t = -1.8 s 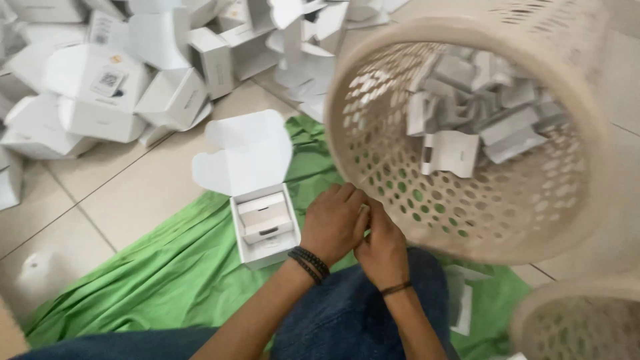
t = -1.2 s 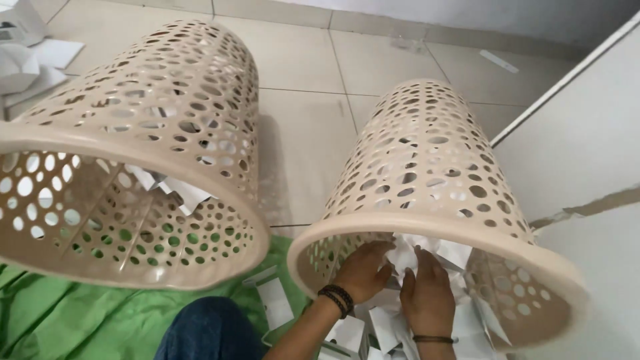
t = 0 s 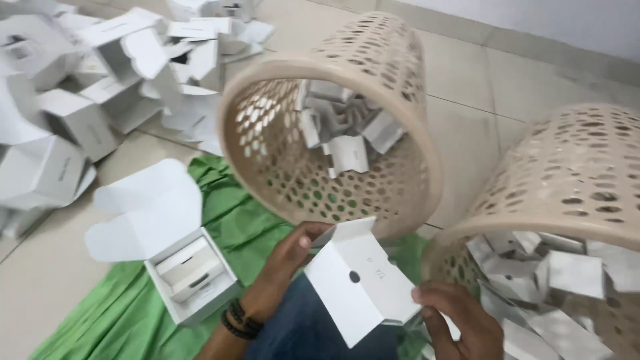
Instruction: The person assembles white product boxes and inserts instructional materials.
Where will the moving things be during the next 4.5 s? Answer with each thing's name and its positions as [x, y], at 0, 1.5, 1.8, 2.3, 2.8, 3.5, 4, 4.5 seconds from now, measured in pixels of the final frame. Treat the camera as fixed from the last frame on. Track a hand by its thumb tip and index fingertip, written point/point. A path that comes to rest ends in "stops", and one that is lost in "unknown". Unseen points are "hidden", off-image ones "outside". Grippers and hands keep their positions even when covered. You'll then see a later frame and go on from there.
white product box with lid: [180, 255] [180, 255] [180, 255] [180, 255] [180, 255] [180, 255] [206, 258] [200, 263]
white folded insert with round holes: [360, 282] [203, 264] [201, 263] [197, 272] [201, 275] [203, 275] [210, 270] [203, 272]
left hand: [310, 236]/[330, 230] [177, 292]/[157, 258] [177, 296]/[161, 259] [179, 305]/[160, 261] [182, 306]/[163, 264] [187, 307]/[166, 264] [194, 301]/[170, 262] [187, 304]/[168, 262]
right hand: [425, 305]/[422, 294] [227, 268]/[209, 228] [226, 265]/[209, 232] [227, 281]/[202, 252] [227, 280]/[204, 251] [230, 280]/[205, 245] [239, 263]/[202, 236] [229, 276]/[206, 229]

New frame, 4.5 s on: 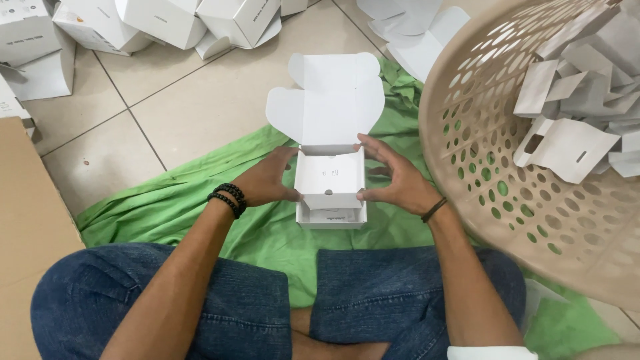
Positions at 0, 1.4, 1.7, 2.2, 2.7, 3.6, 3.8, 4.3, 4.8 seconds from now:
white product box with lid: [331, 168] [334, 166] [336, 159] [336, 187] [335, 200] hidden hidden hidden hidden
left hand: [303, 202]/[299, 149] [267, 108]/[280, 113] [261, 105]/[297, 115] [277, 116]/[298, 147] [319, 180]/[297, 158] outside [3, 31]/[13, 33] [200, 98]/[188, 90] [250, 43]/[234, 16]
right hand: [359, 201]/[358, 136] [415, 128]/[391, 119] [426, 129]/[387, 142] [404, 134]/[372, 145] [353, 189]/[367, 155] [408, 147]/[391, 158] [401, 148]/[387, 159] [319, 143]/[319, 137] [281, 133]/[280, 114]

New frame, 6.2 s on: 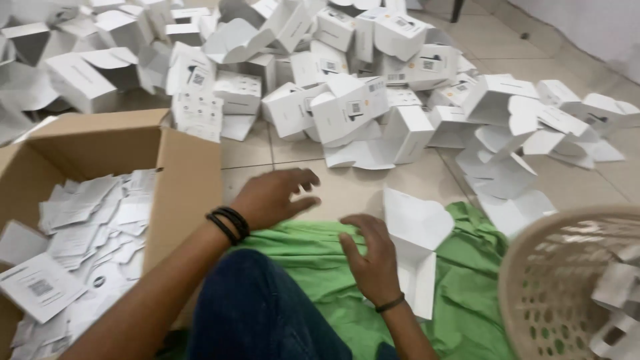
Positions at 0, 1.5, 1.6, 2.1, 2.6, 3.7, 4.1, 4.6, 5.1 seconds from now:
printed paper leaflet: hidden [108, 261] [103, 258] [94, 216] [98, 240] hidden hidden hidden hidden
Jio instruction leaflets: hidden hidden hidden hidden hidden [160, 210] [154, 211] [163, 207] [239, 186]
left hand: [316, 201]/[312, 185] [86, 248]/[83, 244] [81, 239]/[82, 234] [51, 189]/[73, 191] [85, 278]/[107, 269] [137, 269]/[112, 248] [120, 221]/[129, 222] [97, 282]/[81, 275] [184, 175]/[178, 181]
right hand: [342, 234]/[343, 222] [101, 255]/[116, 213] [107, 257]/[121, 230] [137, 223]/[131, 217] [136, 217]/[133, 216] [136, 223]/[156, 192] [133, 216]/[137, 209] [141, 212]/[146, 199] [235, 185]/[243, 170]

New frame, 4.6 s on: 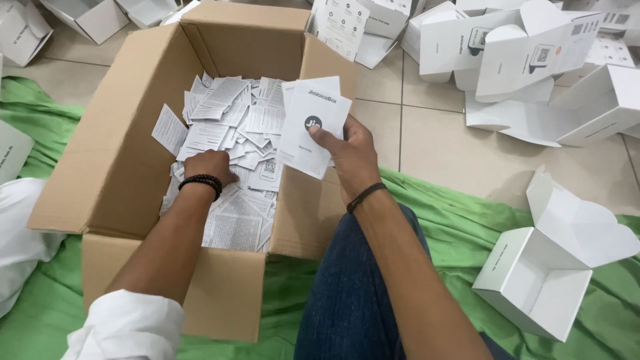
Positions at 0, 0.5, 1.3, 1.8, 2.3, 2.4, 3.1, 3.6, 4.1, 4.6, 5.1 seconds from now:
white slotted cardboard insert: hidden hidden outside outside outside outside [576, 277] [595, 278] stops
Jio instruction leaflets: [313, 128] [400, 126] [525, 278] [525, 278] [525, 278] [525, 278] hidden hidden hidden hidden hidden
left hand: [235, 179]/[223, 169] [381, 102]/[371, 108] outside outside outside outside [576, 242]/[556, 237] outside outside outside outside
right hand: [312, 132]/[314, 117] [421, 128]/[430, 111] outside outside outside outside [590, 272]/[592, 249] outside outside outside unknown

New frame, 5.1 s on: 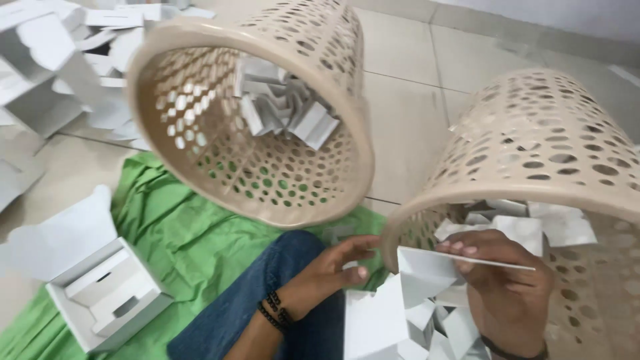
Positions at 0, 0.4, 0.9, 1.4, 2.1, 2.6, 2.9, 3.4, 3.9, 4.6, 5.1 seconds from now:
white product box with lid: [95, 280] [95, 280] [95, 280] [95, 280] [95, 280] [95, 280] [95, 280] [95, 280] [95, 280] [114, 279] [110, 279]
white folded insert with round holes: [405, 295] [182, 284] [94, 296] [103, 288] [103, 289] [112, 293] [116, 296] [119, 299] [123, 302] [126, 304] [113, 284]
left hand: [367, 268]/[376, 239] [134, 339]/[181, 286] [96, 339]/[55, 279] [101, 335]/[66, 273] [93, 335]/[65, 278] [98, 337]/[75, 284] [104, 326]/[80, 286] [113, 329]/[93, 292] [101, 328]/[99, 295] [123, 331]/[105, 295] [110, 313]/[69, 279]
right hand: [466, 265]/[469, 253] [235, 237]/[235, 221] [119, 273]/[117, 233] [136, 281]/[129, 237] [139, 285]/[133, 239] [152, 299]/[130, 258] [155, 298]/[126, 262] [153, 295]/[126, 266] [156, 300]/[130, 266] [159, 306]/[136, 282] [158, 299]/[131, 261]

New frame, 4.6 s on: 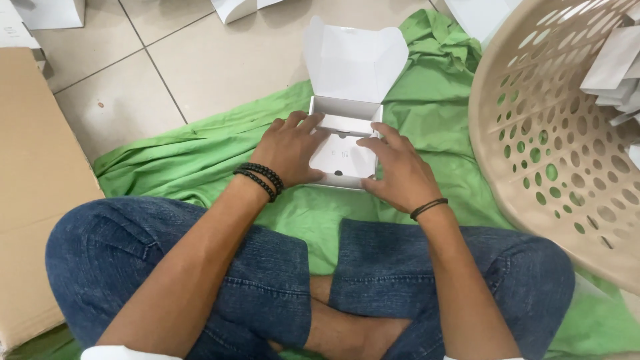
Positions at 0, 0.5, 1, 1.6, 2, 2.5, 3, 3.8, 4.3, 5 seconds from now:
white product box with lid: [346, 125] [346, 123] [351, 121] [344, 125] [340, 135] [333, 142] outside hidden hidden hidden
white folded insert with round holes: [343, 158] [346, 131] [348, 136] hidden hidden hidden hidden hidden hidden hidden
left hand: [321, 175]/[326, 131] [318, 150]/[316, 94] [280, 36]/[302, 56] [274, 39]/[311, 69] [303, 71]/[309, 83] [332, 113]/[308, 91] outside [228, 28]/[217, 25] outside outside
right hand: [363, 183]/[362, 145] [366, 175]/[376, 122] [447, 44]/[398, 57] [438, 77]/[399, 77] [418, 84]/[383, 84] [391, 112]/[384, 108] [433, 99]/[409, 114] [386, 101]/[373, 106] [309, 127]/[310, 116] [342, 106]/[381, 75]

